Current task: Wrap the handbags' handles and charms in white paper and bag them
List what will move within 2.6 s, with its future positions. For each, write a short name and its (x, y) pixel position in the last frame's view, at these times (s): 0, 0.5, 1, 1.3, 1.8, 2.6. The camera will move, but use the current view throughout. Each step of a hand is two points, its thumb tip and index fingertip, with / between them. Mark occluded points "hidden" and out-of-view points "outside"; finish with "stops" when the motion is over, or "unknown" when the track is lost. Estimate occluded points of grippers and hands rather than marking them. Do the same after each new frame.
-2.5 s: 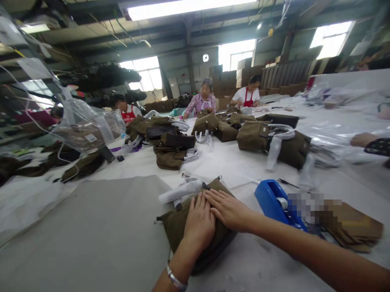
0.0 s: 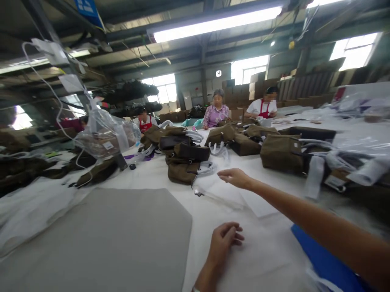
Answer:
olive handbag with white-wrapped handles: (183, 171) (180, 171) (186, 176) (196, 182) outside hidden
left hand: (237, 227)/(240, 227) (242, 236)/(248, 233) (239, 228)/(242, 228) (197, 212)/(209, 208) outside/(189, 271) outside
right hand: (220, 178)/(217, 177) (189, 169)/(191, 169) unknown

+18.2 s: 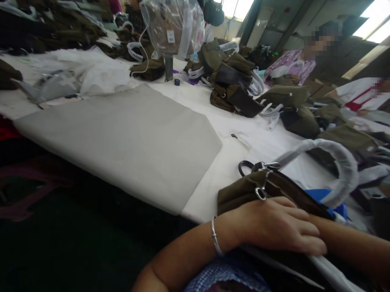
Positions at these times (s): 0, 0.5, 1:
olive handbag with white-wrapped handles: (274, 203) (311, 222) (314, 225)
left hand: (313, 244)/(316, 249) (267, 190)/(279, 175) (185, 176)/(180, 165)

